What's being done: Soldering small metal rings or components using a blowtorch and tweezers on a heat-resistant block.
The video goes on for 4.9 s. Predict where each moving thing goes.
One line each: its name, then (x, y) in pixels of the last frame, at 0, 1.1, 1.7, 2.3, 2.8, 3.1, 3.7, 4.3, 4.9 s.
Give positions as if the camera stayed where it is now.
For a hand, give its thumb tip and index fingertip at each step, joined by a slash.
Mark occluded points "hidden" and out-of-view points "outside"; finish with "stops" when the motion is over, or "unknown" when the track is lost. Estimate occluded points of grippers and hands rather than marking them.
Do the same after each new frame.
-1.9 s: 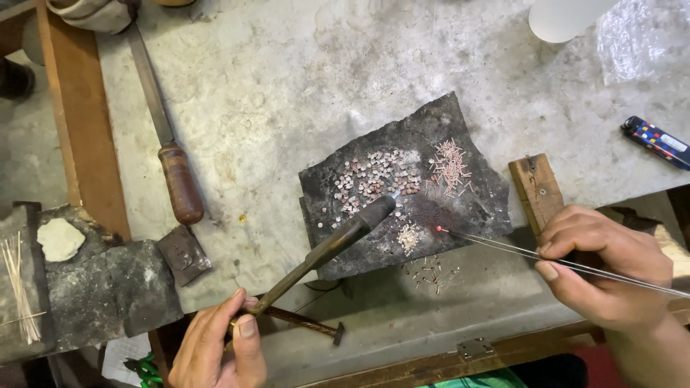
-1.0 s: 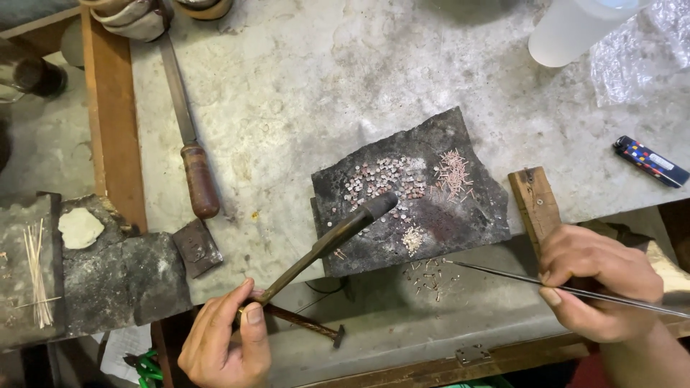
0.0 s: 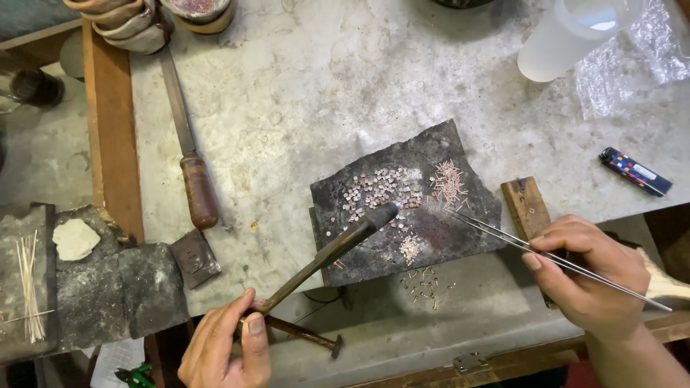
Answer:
brass blowtorch: (319, 262) (317, 260) (314, 256) (339, 272) (342, 273) (342, 273) (343, 273) (353, 280) (359, 280)
long steel tweezers: (561, 261) (569, 271) (520, 258) (554, 264) (552, 267) (551, 267) (551, 266) (554, 265) (559, 266)
left hand: (255, 314)/(251, 291) (252, 311)/(251, 293) (249, 310)/(247, 294) (275, 309)/(270, 293) (279, 309)/(273, 292) (278, 309)/(273, 291) (279, 309)/(275, 290) (291, 308)/(285, 290) (295, 307)/(290, 291)
right hand: (527, 254)/(539, 247) (520, 265)/(529, 252) (484, 260)/(490, 248) (505, 258)/(512, 250) (511, 264)/(517, 252) (511, 264)/(517, 254) (510, 263)/(515, 253) (523, 263)/(530, 254) (522, 262)/(528, 252)

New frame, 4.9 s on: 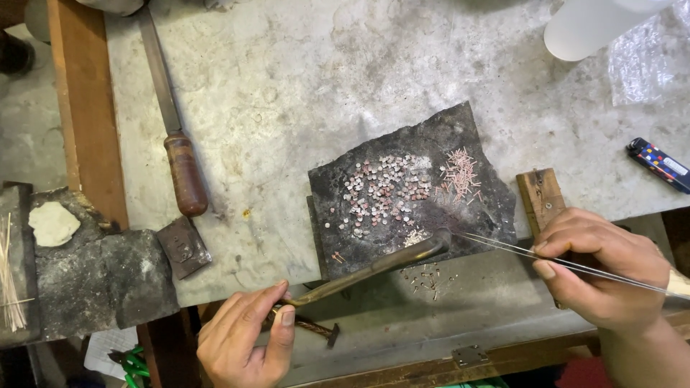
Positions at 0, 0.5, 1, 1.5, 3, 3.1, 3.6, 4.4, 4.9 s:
brass blowtorch: (358, 275) (358, 275) (356, 276) (356, 276) (330, 256) (326, 253) (325, 256) (342, 264) (342, 268)
long steel tweezers: (575, 266) (580, 261) (578, 255) (579, 254) (556, 257) (548, 251) (561, 242) (568, 258) (563, 260)
left hand: (289, 304)/(284, 285) (290, 303)/(286, 285) (290, 306)/(284, 285) (290, 305)/(284, 284) (260, 303)/(260, 283) (259, 303)/(258, 282) (255, 306)/(256, 282) (275, 301)/(269, 280) (270, 303)/(266, 282)
right hand: (534, 260)/(541, 250) (542, 256)/(551, 245) (550, 253)/(559, 243) (548, 252)/(555, 241) (512, 252)/(520, 233) (504, 249)/(514, 230) (527, 240)/(524, 228) (520, 252)/(522, 238) (520, 259)/(523, 238)

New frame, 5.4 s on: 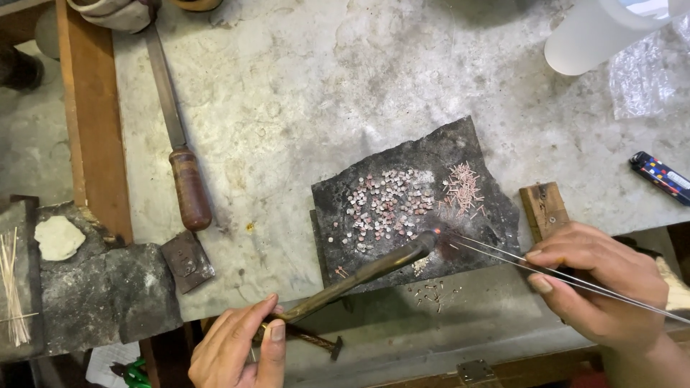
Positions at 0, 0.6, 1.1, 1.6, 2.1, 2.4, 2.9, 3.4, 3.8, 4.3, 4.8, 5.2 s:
brass blowtorch: (347, 283) (334, 272) (329, 269) (335, 272) (341, 276) (346, 279) (338, 273) (346, 278) (343, 275) (337, 275) (347, 283) (346, 281)
long steel tweezers: (571, 280) (571, 284) (572, 277) (567, 272) (571, 272) (564, 271) (573, 280) (572, 278) (568, 276) (565, 278) (586, 305) (577, 308)
tiny metal disc: (437, 231) (437, 231) (437, 231) (440, 226) (437, 228) (437, 228) (437, 228) (437, 228) (437, 228) (437, 228) (437, 228) (451, 244)
left hand: (278, 318)/(275, 295) (265, 319)/(264, 295) (260, 317)/(262, 295) (265, 317)/(265, 293) (270, 317)/(268, 294) (276, 317)/(274, 293) (266, 316)/(267, 293) (278, 315)/(277, 293) (272, 314)/(271, 292) (266, 316)/(267, 295) (274, 323)/(271, 297) (275, 321)/(271, 297)
right hand: (529, 275)/(533, 255) (524, 279)/(533, 265) (526, 272)/(535, 259) (524, 271)/(530, 253) (529, 270)/(531, 254) (523, 272)/(523, 249) (520, 277)/(524, 260) (524, 275)/(525, 258) (522, 273)/(525, 252) (520, 273)/(524, 256) (543, 295)/(549, 279) (533, 295)/(542, 284)

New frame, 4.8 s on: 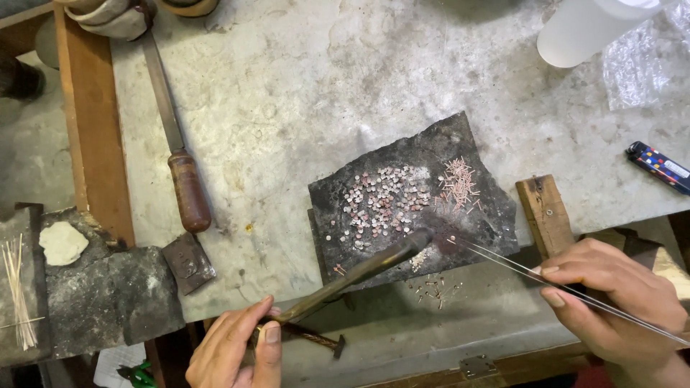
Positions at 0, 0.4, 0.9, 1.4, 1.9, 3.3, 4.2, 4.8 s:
brass blowtorch: (344, 280) (344, 278) (345, 277) (348, 281) (355, 284) stops
left hand: (272, 321)/(270, 296) (273, 319)/(269, 296) (273, 317)/(273, 295) (277, 316)/(276, 294) (284, 318)/(281, 295) stops
right hand: (540, 287)/(545, 272) (529, 287)/(538, 277) (526, 288)/(535, 276) (527, 289)/(535, 273) (527, 288)/(536, 275) (533, 283)/(542, 270) (531, 282)/(542, 269) (542, 282)/(550, 269)

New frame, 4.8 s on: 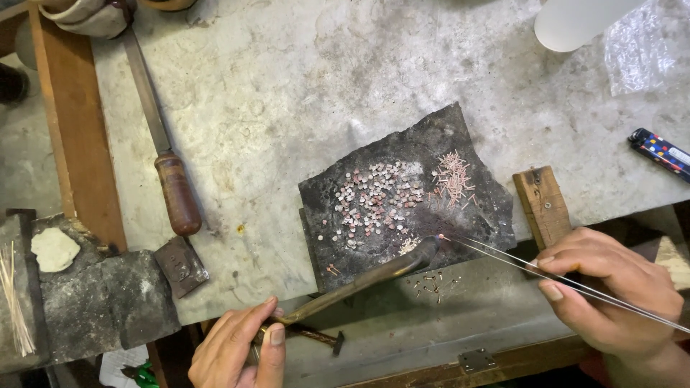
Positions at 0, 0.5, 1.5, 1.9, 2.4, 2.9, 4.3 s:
long steel tweezers: (571, 283) (581, 284) (577, 290) (577, 289) (577, 288) (578, 288) (584, 291)

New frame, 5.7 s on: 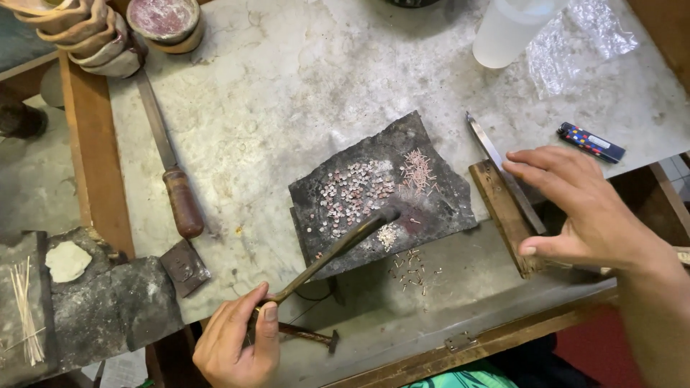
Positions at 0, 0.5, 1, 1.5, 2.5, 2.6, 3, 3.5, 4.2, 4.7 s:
brass blowtorch: (328, 257) (330, 256) (326, 257) (323, 268) (323, 264) (324, 264) (326, 259) (345, 268) (329, 261) (333, 261)
long steel tweezers: (506, 172) (511, 170) (511, 170) (511, 170) (511, 170) (511, 170) (511, 170) (578, 162) (583, 159) (564, 201)
colorful patterned lighter: (591, 142) (584, 130) (543, 232) (416, 275) (511, 260) (577, 164) (599, 158) stops
left hand: (273, 303)/(265, 289) (275, 303)/(266, 288) (267, 307)/(261, 291) (269, 314)/(262, 303) (261, 317)/(255, 307) (262, 321)/(257, 308) (269, 314)/(261, 306) (283, 314)/(275, 307) (269, 312)/(263, 303) (270, 310)/(266, 301)
right hand: (520, 254)/(506, 167) (581, 134)/(592, 122) (553, 239)/(536, 224) (414, 256)/(416, 287) (527, 271)/(492, 250) (592, 170)/(577, 156) (576, 203)/(579, 198) (649, 182)/(646, 165) (582, 142)/(567, 141) (539, 190)/(526, 190)

